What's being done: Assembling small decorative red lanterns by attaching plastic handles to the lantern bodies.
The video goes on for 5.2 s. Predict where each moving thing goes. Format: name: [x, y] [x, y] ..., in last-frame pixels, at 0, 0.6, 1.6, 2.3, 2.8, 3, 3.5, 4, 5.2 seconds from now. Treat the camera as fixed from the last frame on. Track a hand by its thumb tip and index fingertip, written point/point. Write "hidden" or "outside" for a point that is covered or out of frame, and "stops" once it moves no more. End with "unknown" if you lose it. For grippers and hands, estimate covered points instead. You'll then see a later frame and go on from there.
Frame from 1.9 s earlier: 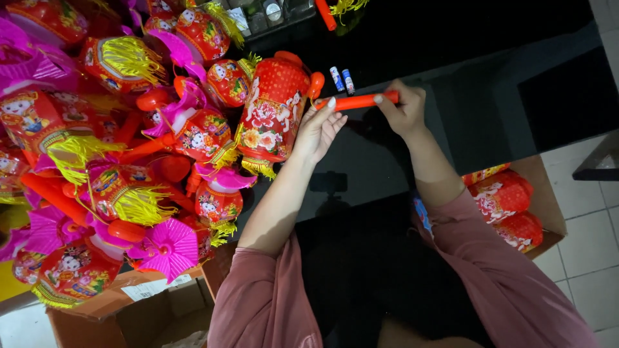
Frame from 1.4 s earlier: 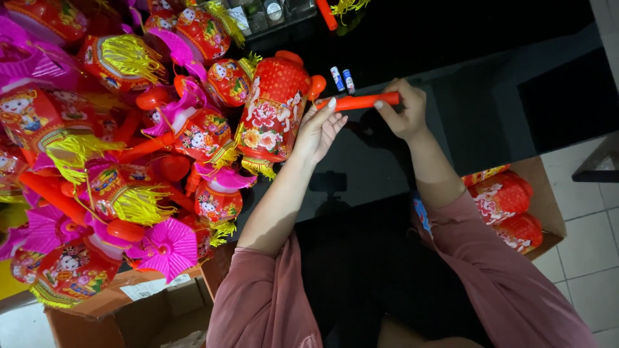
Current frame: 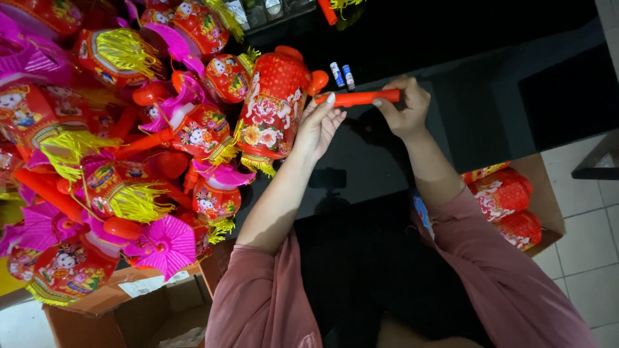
red plastic handle tube: [367, 98] [368, 95] [336, 101] [339, 102] [346, 109] stops
blue and white battery: [337, 74] [337, 74] [337, 74] [353, 69] [365, 65] [366, 64] [364, 63] [356, 69] [361, 64]
blue and white battery: [348, 77] [348, 77] [348, 77] [362, 79] [371, 79] [372, 75] [368, 78] [365, 84] [371, 80]
left hand: [333, 98]/[330, 97] [336, 97]/[339, 94] [334, 100]/[339, 93] [335, 99]/[342, 93] [349, 104]/[349, 106] [345, 102]/[348, 103] [343, 102]/[344, 102] [342, 101]/[345, 99] [347, 106]/[346, 104]
right hand: [374, 97]/[387, 91] [383, 91]/[387, 84] [354, 104]/[354, 101] [339, 86]/[344, 71] [361, 51]/[354, 51] [365, 50]/[347, 49] [364, 51]/[350, 44] [354, 61]/[337, 55] [369, 51]/[367, 50]

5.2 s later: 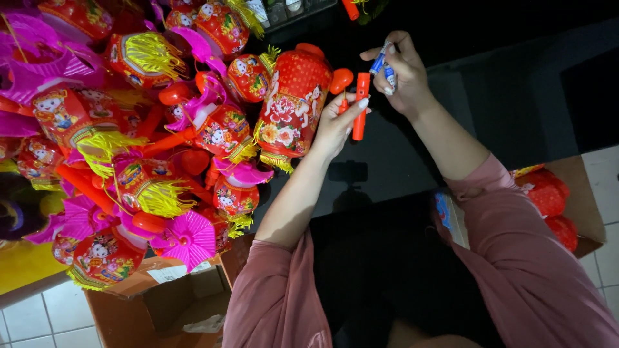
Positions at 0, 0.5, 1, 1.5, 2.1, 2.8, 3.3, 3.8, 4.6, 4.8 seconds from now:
red plastic handle tube: [361, 106] [359, 105] [361, 110] [358, 109] [358, 108] [359, 107] [359, 108] [359, 108] [364, 114] [369, 119]
blue and white battery: [379, 61] [370, 82] [381, 67] hidden hidden hidden hidden hidden hidden hidden
blue and white battery: [390, 76] [393, 75] [396, 73] [392, 66] [388, 59] [395, 62] [398, 45] [400, 62] [391, 72] [383, 88]
left hand: [364, 104]/[363, 101] [361, 102]/[362, 100] [368, 108]/[364, 108] [366, 107]/[360, 108] [365, 104]/[360, 105] [365, 105]/[359, 106] [365, 105]/[361, 106] [365, 105]/[361, 105] [373, 113]/[364, 115] [378, 119]/[373, 115]
right hand: [388, 46]/[387, 46] [372, 64]/[374, 63] [389, 46]/[389, 46] [369, 69]/[362, 76] [374, 59]/[380, 34] [396, 34]/[393, 47] [385, 52]/[385, 33] [372, 62]/[377, 66] [370, 73]/[376, 77] [368, 72]/[378, 85]

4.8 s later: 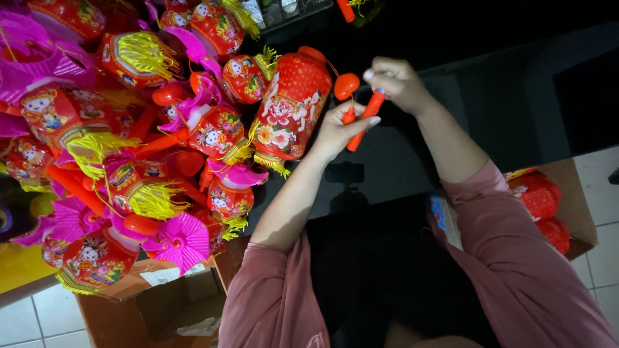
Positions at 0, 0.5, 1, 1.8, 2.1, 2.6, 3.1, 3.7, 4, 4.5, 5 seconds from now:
red plastic handle tube: [367, 121] [356, 105] [392, 95] [377, 109] [375, 109] [379, 114] [389, 129] [392, 127] [385, 120] [387, 121] [392, 126]
red handle tip cap: [349, 115] [339, 107] [343, 91] [348, 93] [347, 94] [350, 101] [357, 112] stops
blue and white battery: [381, 90] [351, 75] hidden hidden hidden hidden hidden hidden hidden hidden hidden
left hand: [375, 121]/[371, 117] [357, 104]/[360, 95] [349, 96]/[353, 83] [357, 97]/[355, 86] [353, 95]/[353, 87] [361, 106]/[355, 91] [365, 121]/[364, 100] stops
right hand: [366, 74]/[375, 87] [352, 87]/[349, 91] [393, 76]/[390, 65] [366, 114]/[366, 98] [365, 114]/[369, 92] [369, 117]/[369, 108] [375, 127]/[374, 123] [378, 131]/[376, 120] [375, 121]/[368, 108] [378, 123]/[373, 116] [380, 127]/[382, 117]

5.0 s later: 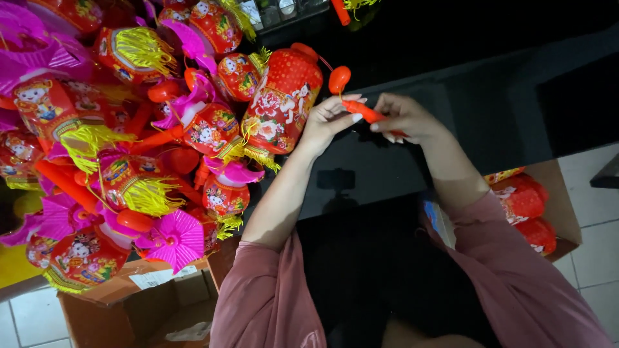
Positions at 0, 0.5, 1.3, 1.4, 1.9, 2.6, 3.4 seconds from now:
red plastic handle tube: [386, 124] [379, 124] [388, 129] [388, 128] [382, 124] [375, 120] [367, 124]
right hand: [375, 126]/[376, 116] [370, 114]/[368, 124] [375, 121]/[370, 122] [375, 128]/[374, 118] [373, 117]/[367, 116] [368, 129]/[370, 121] [363, 116]/[359, 120]

